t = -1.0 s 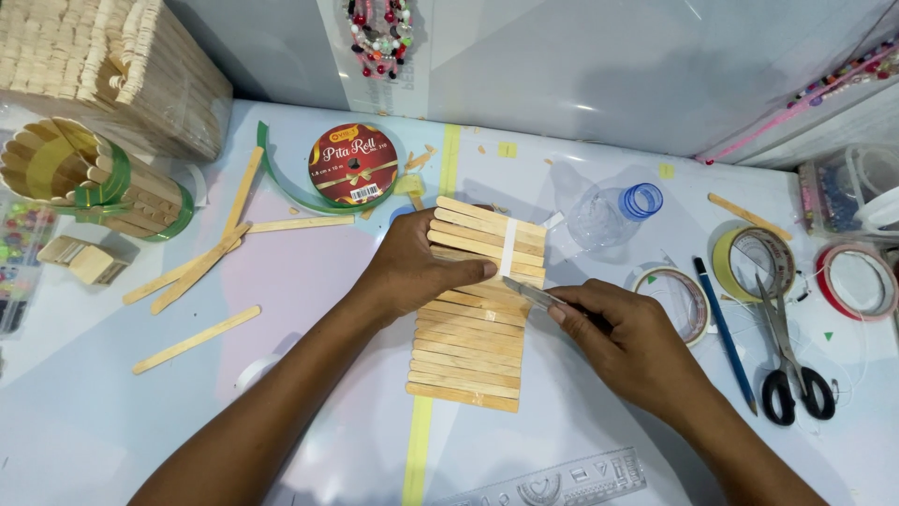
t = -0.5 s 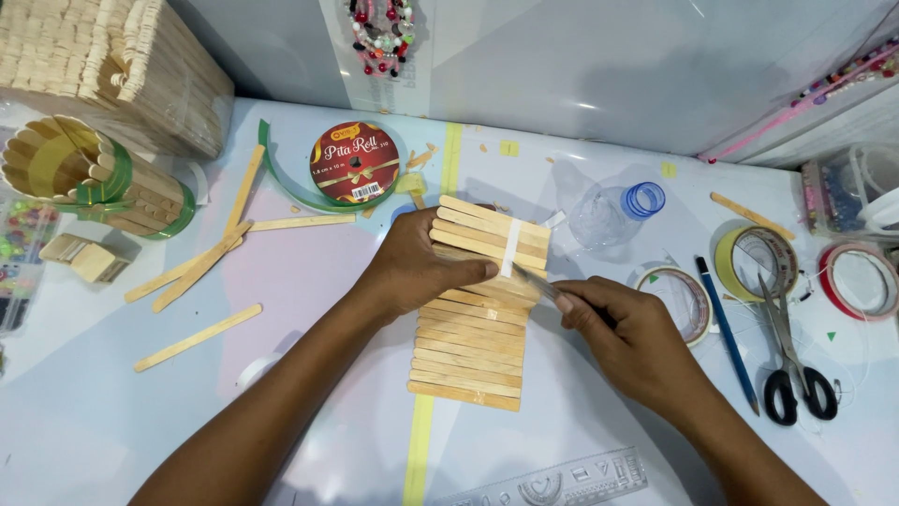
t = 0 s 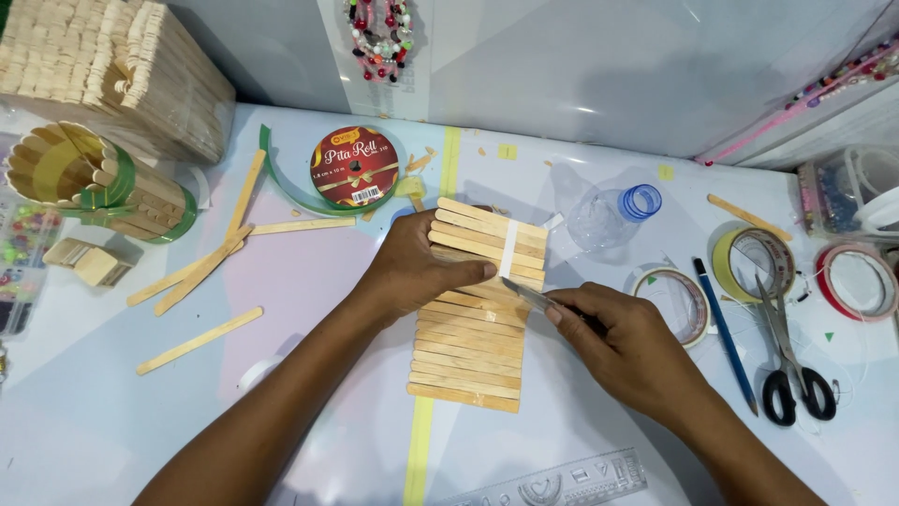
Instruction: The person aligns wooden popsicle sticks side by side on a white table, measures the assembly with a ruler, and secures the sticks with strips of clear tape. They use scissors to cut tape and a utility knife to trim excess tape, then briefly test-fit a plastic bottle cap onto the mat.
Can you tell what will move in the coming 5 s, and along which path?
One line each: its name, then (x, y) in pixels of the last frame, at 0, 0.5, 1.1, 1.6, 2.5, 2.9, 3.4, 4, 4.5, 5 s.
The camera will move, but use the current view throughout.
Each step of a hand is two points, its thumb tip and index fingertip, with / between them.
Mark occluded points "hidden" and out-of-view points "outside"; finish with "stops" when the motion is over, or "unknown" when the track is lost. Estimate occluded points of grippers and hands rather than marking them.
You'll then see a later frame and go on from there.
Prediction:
yellow utility knife: (562, 309) (562, 308) (567, 306) (539, 280) (585, 173) (611, 170) (658, 327) (664, 395) stops
clear plastic bottle with blue neck: (608, 218) (608, 218) (608, 218) (608, 218) (608, 218) (608, 218) (608, 218) (608, 218) (534, 181) (513, 166)
white tape backing strip: (508, 249) (508, 249) (508, 248) (510, 239) hidden hidden hidden (571, 295) stops
left hand: (496, 270)/(493, 227) (495, 270)/(495, 222) (495, 270)/(493, 228) (494, 274)/(490, 234) (484, 283)/(485, 232) (480, 284)/(484, 223) (489, 273)/(491, 220) (498, 271)/(493, 235) (496, 263)/(498, 229) (488, 252)/(491, 215)
right hand: (554, 313)/(537, 300) (554, 313)/(539, 299) (549, 316)/(545, 311) (513, 279)/(517, 278) (574, 168)/(571, 171) (577, 174)/(579, 175) (643, 336)/(652, 345) (610, 243)/(642, 166) (593, 203)/(568, 136) (552, 174)/(536, 144)

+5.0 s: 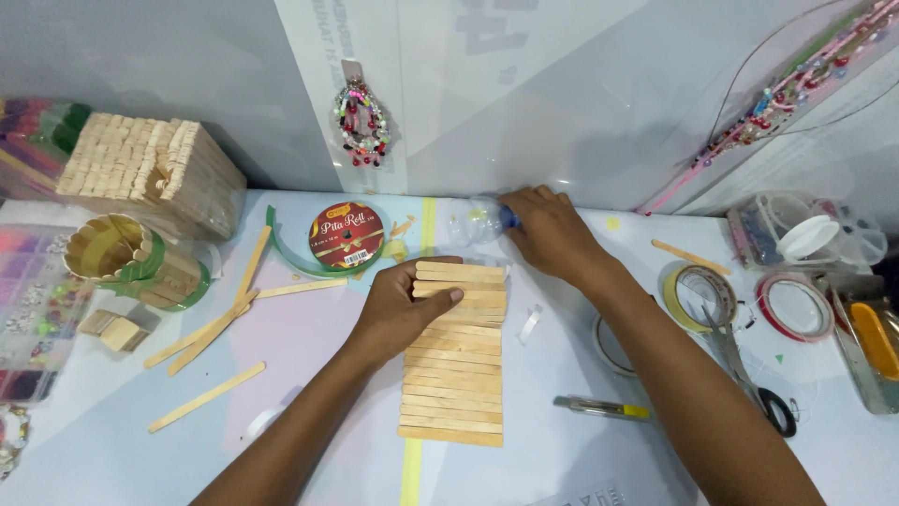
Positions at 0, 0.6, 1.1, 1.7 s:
clear plastic bottle with blue neck: (478, 224) (566, 247) (582, 257) (547, 303)
left hand: (459, 295)/(461, 265) (438, 278)/(438, 232) (455, 339)/(468, 307) (453, 393)/(459, 365)
right hand: (513, 229)/(498, 206) (591, 285)/(600, 245) (610, 299)/(625, 262) (573, 335)/(574, 304)

